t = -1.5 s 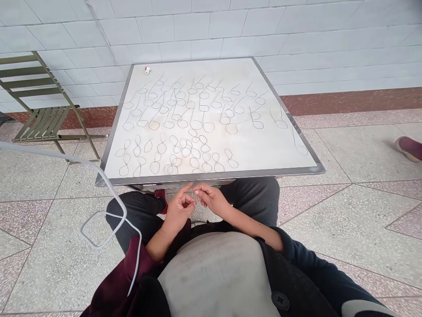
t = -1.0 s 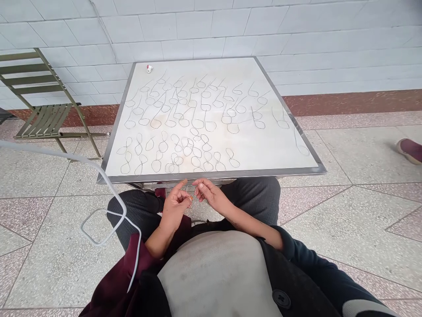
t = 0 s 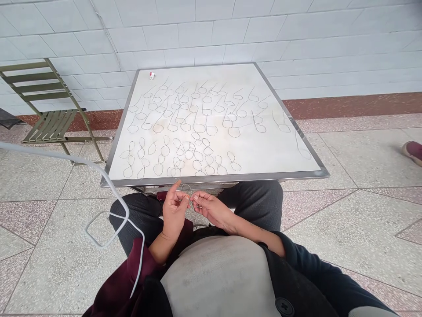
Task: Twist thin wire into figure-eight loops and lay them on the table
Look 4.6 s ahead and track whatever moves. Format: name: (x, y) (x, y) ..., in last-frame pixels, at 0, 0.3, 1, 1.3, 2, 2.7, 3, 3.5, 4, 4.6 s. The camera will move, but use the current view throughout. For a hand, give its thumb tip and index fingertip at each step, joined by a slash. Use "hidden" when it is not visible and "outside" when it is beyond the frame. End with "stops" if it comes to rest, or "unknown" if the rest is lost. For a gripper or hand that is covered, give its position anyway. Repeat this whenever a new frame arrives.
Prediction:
thin wire loop: (188, 193) (189, 194) (186, 193) (186, 192) (190, 192) (190, 196) (193, 193) (196, 194) (200, 192) (199, 192)
left hand: (189, 196)/(180, 181) (190, 196)/(181, 181) (184, 194)/(177, 182) (186, 194)/(178, 182) (191, 196)/(185, 181) (190, 198)/(183, 182) (185, 194)/(185, 182) (194, 198)/(192, 185) (191, 197)/(188, 183) (198, 198)/(192, 183)
right hand: (193, 197)/(193, 200) (194, 197)/(195, 198) (193, 200)/(189, 198) (192, 198)/(188, 198) (194, 196)/(196, 195) (190, 199)/(191, 199) (196, 191)/(197, 193) (198, 190)/(199, 193) (206, 182)/(206, 184) (201, 189)/(201, 193)

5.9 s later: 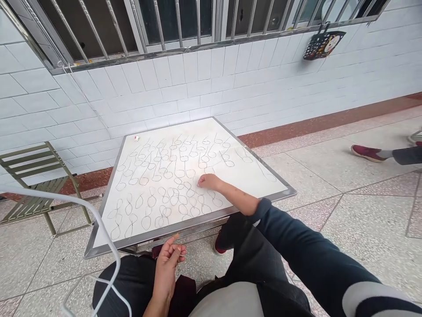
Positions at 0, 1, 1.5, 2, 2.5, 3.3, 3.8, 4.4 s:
thin wire loop: (268, 174) (268, 174) (268, 174) (268, 174) (264, 178) (214, 228) (190, 246) (186, 240)
left hand: (181, 245)/(179, 236) (180, 245)/(177, 236) (182, 244)/(181, 239) (180, 243)/(179, 237) (181, 243)/(180, 237) (194, 248)/(193, 237) (188, 252)/(190, 243) (183, 247)/(184, 242)
right hand: (198, 188)/(200, 186) (204, 179)/(203, 182) (196, 251)/(194, 254) (258, 174)/(257, 174) (265, 177)/(266, 177) (218, 217)/(215, 215) (195, 241)/(195, 238) (190, 251)/(189, 255)

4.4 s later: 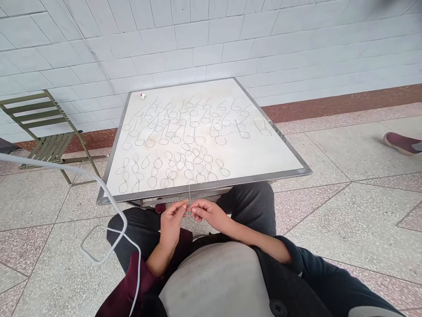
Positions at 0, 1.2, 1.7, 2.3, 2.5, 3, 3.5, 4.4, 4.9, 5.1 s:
thin wire loop: (189, 199) (188, 205) (186, 201) (181, 204) (182, 205) (185, 208) (187, 207) (186, 204) stops
left hand: (185, 205)/(186, 201) (188, 206)/(180, 192) (194, 211)/(179, 189) (192, 213)/(180, 191) (189, 212)/(178, 191) (189, 210)/(179, 193) (189, 209)/(183, 194) stops
right hand: (192, 208)/(190, 212) (190, 212)/(192, 213) (190, 197)/(186, 200) (188, 197)/(193, 198) (189, 197)/(192, 201) (191, 198)/(194, 200) (191, 201)/(194, 201) (190, 204)/(192, 203) (188, 211)/(185, 199) (188, 212)/(184, 200)

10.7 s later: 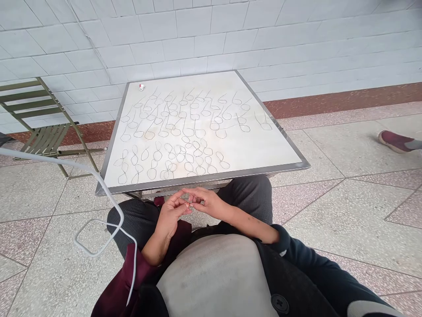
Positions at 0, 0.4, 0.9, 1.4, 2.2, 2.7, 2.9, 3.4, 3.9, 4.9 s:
thin wire loop: (188, 200) (189, 200) (189, 197) (191, 199) (189, 195) (187, 193) (187, 191) (188, 192) (187, 195) (187, 198)
left hand: (189, 204)/(186, 192) (191, 203)/(188, 191) (191, 202)/(185, 186) (194, 203)/(188, 187) (184, 198)/(178, 186) (185, 198)/(180, 187) (180, 196)/(180, 187) (186, 199)/(183, 189) stops
right hand: (192, 205)/(183, 191) (191, 205)/(188, 193) (192, 200)/(191, 194) (194, 197)/(193, 200) (194, 199)/(192, 194) (192, 199)/(189, 198) (193, 198)/(189, 196) (194, 197)/(189, 196) (191, 199)/(188, 198) (192, 201)/(190, 203)

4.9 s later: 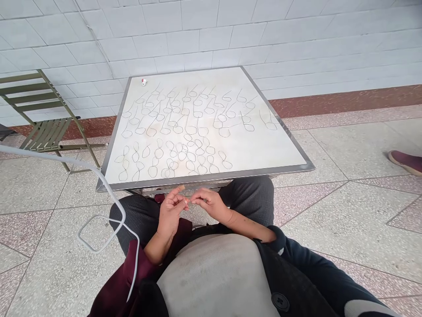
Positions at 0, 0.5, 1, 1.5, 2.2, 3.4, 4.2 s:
right hand: (193, 200)/(191, 202) (192, 196)/(192, 199) (194, 192)/(192, 198) (195, 197)/(192, 199) (192, 195)/(192, 201) (194, 193)/(189, 194) (196, 190)/(192, 190)

